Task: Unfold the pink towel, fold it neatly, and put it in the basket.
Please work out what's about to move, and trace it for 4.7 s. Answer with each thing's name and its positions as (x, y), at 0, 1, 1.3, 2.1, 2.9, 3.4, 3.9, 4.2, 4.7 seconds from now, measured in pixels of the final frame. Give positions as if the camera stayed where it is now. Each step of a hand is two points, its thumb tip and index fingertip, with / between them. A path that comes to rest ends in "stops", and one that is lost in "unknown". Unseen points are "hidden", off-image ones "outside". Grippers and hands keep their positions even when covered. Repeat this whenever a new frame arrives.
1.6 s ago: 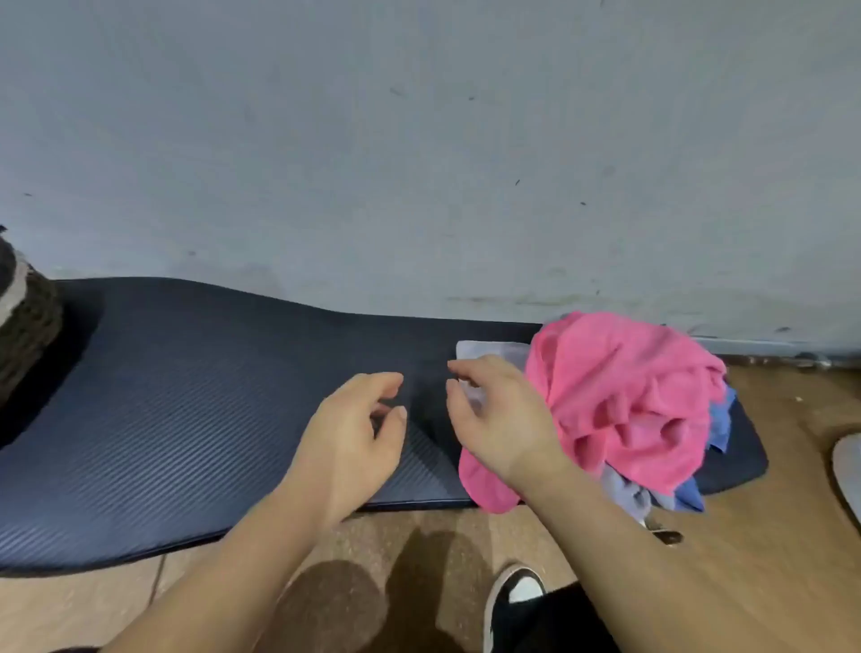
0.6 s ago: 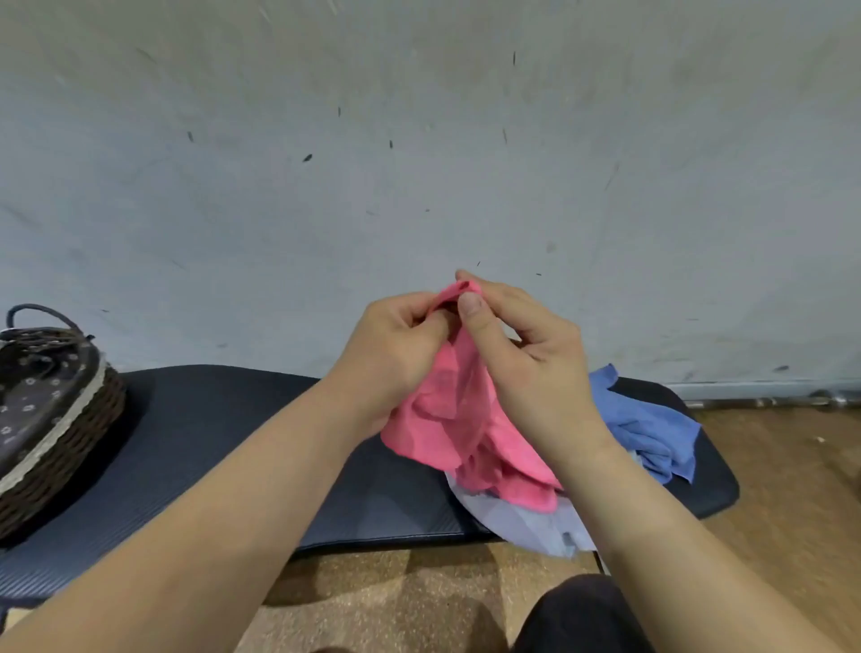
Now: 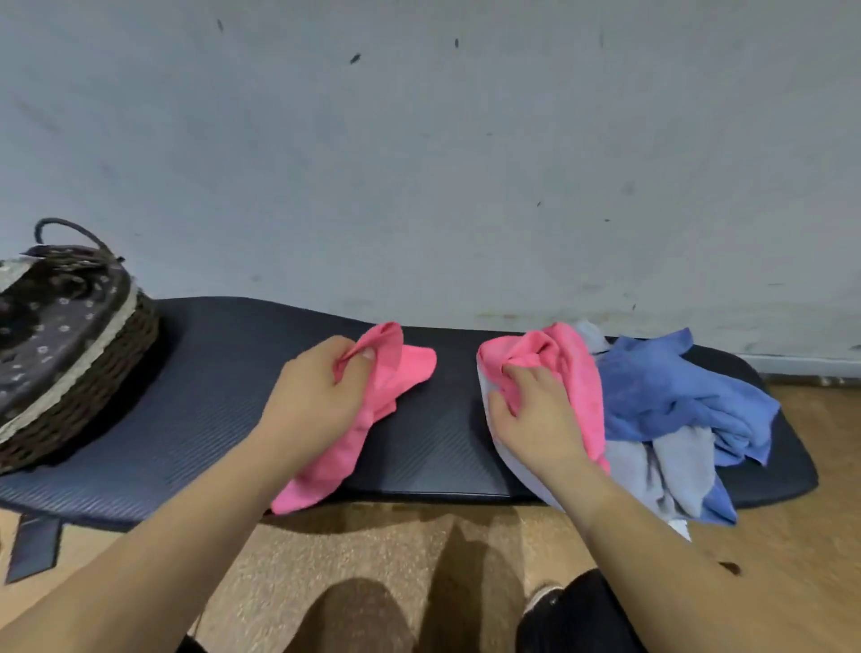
pink towel: (370, 404) (346, 471) (385, 429) (397, 411) (341, 474) (354, 407) (336, 397) (327, 409) (335, 412)
pink towel: (558, 384) (582, 384) stops
left hand: (363, 348)/(358, 380) (383, 495)/(414, 438) (363, 444)/(382, 369) (301, 388)/(325, 392) (164, 398)/(191, 395) (260, 336)/(270, 293) (303, 449)/(295, 407) (235, 389)/(213, 369) (221, 358)/(221, 354)
right hand: (493, 400)/(500, 394) (371, 397)/(363, 424) (398, 354)/(384, 381) (441, 381)/(417, 377) (457, 362)/(457, 379) (432, 340)/(440, 313) (339, 458)/(366, 433) (304, 426)/(317, 380) (282, 414)/(302, 370)

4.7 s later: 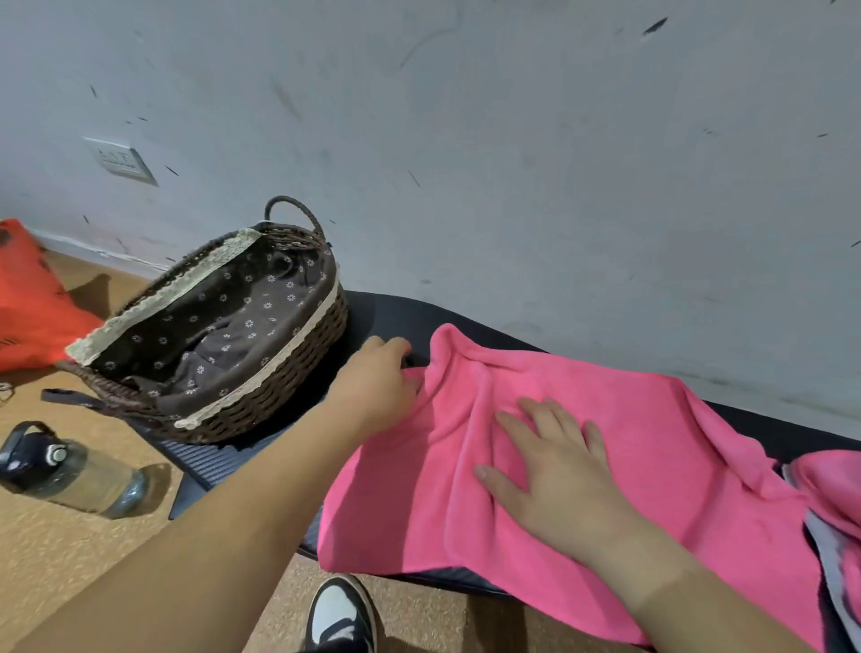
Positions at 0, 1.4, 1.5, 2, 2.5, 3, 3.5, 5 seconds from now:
pink towel: (538, 478) (509, 472) (531, 474) (531, 478) (523, 467) (566, 479) (537, 476) (557, 492)
pink towel: (837, 505) (837, 505) (837, 505) (837, 505) outside outside outside outside
left hand: (408, 372)/(406, 365) (452, 446)/(436, 396) (491, 443)/(473, 395) (552, 400)/(509, 345) (763, 562)/(705, 528) (809, 626)/(734, 489) (779, 638)/(762, 520) (770, 650)/outside
right hand: (479, 464)/(496, 408) (524, 462)/(541, 398) (562, 454)/(587, 397) (599, 480)/(622, 409) (781, 509)/(810, 443) outside/(860, 496) (751, 451)/(747, 461) (847, 433)/outside

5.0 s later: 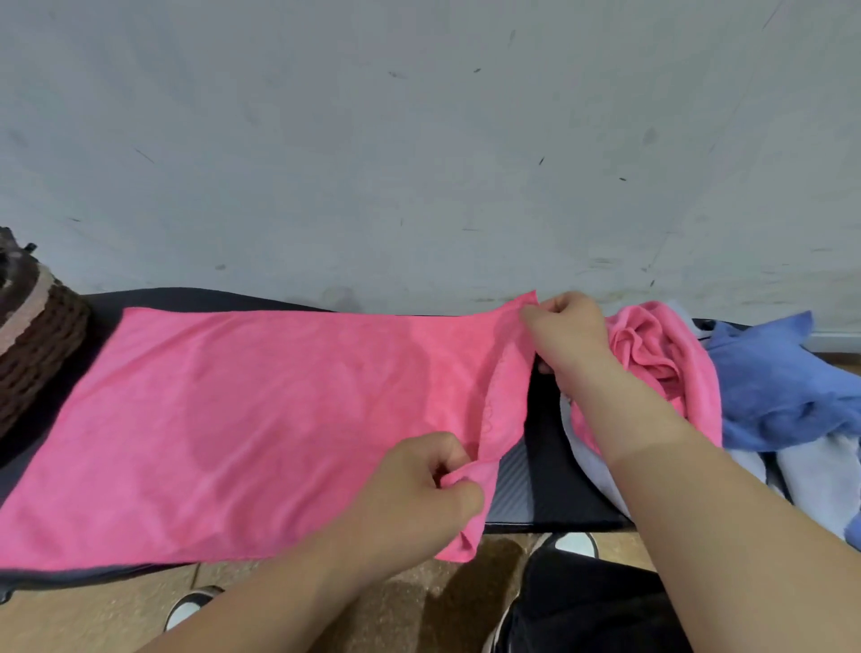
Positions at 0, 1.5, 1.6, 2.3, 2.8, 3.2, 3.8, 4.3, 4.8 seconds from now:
pink towel: (289, 431) (270, 452) (286, 446) (368, 461) (362, 488) (370, 486) (367, 469) (379, 460) (366, 461)
left hand: (457, 494)/(453, 497) (152, 495)/(119, 499) (207, 493)/(182, 473) (245, 430)/(257, 401) (231, 450)/(242, 442) (247, 437)/(237, 432) (237, 430)/(228, 438) (237, 392)/(240, 393) (233, 381)/(233, 374)
right hand: (531, 313)/(541, 323) (293, 356)/(305, 341) (312, 390)/(339, 342) (402, 347)/(393, 328) (408, 404)/(406, 394) (422, 406)/(438, 389) (434, 383)/(438, 379) (443, 341)/(440, 345) (422, 332)/(424, 328)

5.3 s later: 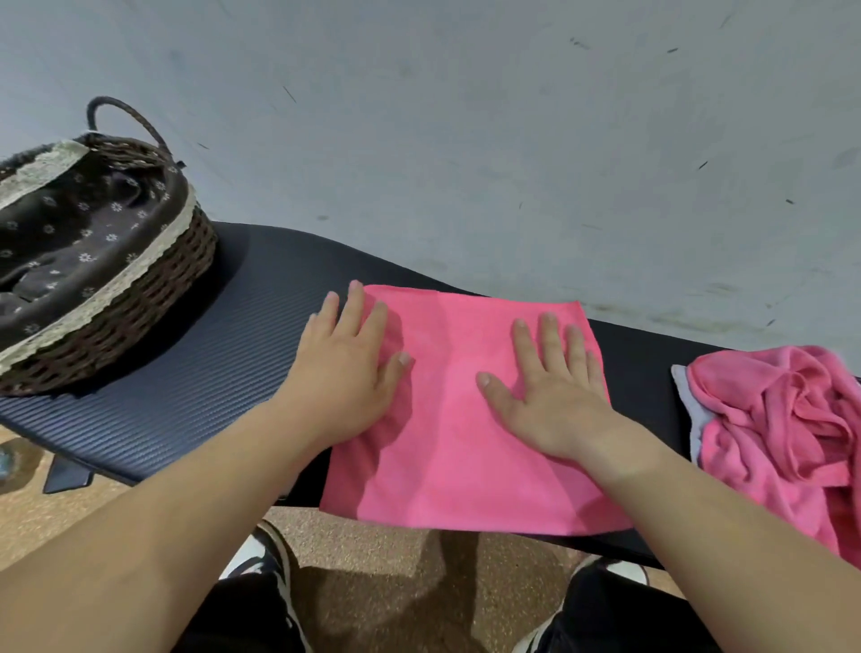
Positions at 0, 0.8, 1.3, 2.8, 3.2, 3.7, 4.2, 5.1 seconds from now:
pink towel: (464, 411) (456, 398) (473, 445) (466, 409) (451, 407) (495, 439) (496, 417) (516, 437)
left hand: (400, 355)/(380, 313) (325, 491)/(322, 471) (355, 432)/(361, 419) (393, 346)/(368, 357) (397, 315)/(380, 329) (580, 367)/(560, 369) (492, 395)/(451, 385) (580, 385)/(553, 357)
right hand: (484, 373)/(520, 318) (574, 542)/(570, 511) (592, 469)/(597, 490) (464, 447)/(483, 373) (528, 375)/(551, 410) (580, 365)/(554, 419) (557, 398)/(580, 414) (578, 406)/(557, 392)

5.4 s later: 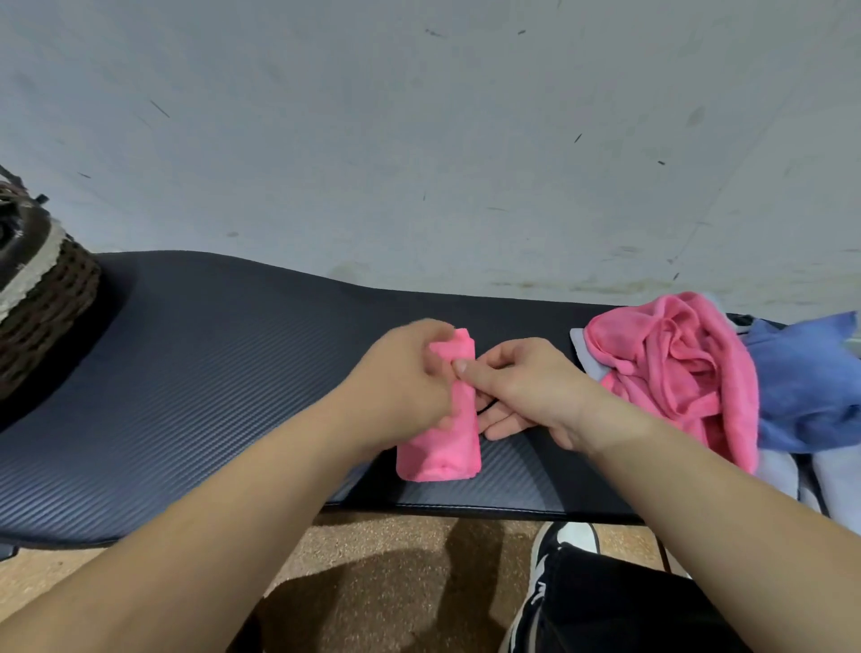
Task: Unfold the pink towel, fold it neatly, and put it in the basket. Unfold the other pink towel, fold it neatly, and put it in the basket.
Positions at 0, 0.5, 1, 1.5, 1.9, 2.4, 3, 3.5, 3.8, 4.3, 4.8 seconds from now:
pink towel: (448, 417) (402, 388) (250, 316) outside outside (46, 263) outside stops
pink towel: (679, 368) (679, 368) (679, 368) (679, 368) (679, 368) (679, 368) (679, 368) (679, 368) (679, 368) (693, 391) (475, 343)
left hand: (438, 373)/(450, 339) (385, 411)/(404, 363) (105, 346)/(130, 361) outside outside outside outside (425, 357)/(419, 364) (572, 386)/(561, 372) (653, 328)/(655, 341) (495, 215)/(483, 218)
right hand: (455, 368)/(466, 384) (420, 383)/(416, 367) (239, 347)/(244, 315) outside outside (38, 281)/(41, 280) (91, 286)/(92, 293) (485, 380)/(492, 408) (596, 353)/(615, 388) (756, 347)/(763, 364) (547, 352)/(551, 313)

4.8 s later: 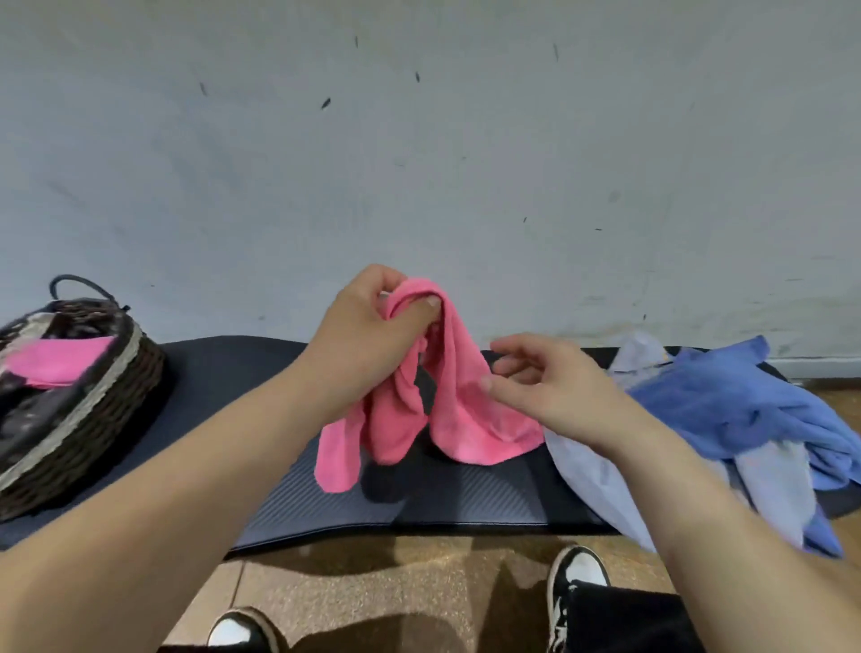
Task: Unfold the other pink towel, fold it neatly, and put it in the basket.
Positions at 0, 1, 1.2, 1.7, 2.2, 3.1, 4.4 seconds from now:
pink towel: (424, 384) (408, 456) (407, 449) (349, 356) (377, 424) (406, 462) (429, 475)
left hand: (426, 299)/(420, 301) (262, 415)/(283, 413) (232, 426)/(245, 436) (94, 311)/(145, 285) (165, 528)/(179, 534) (259, 418)/(250, 423) (211, 364)/(192, 341)
right hand: (480, 386)/(485, 359) (345, 403)/(370, 415) (419, 447)/(405, 428) (481, 343)/(450, 319) (464, 490)/(452, 476) (329, 440)/(352, 418) (298, 462)/(297, 399)

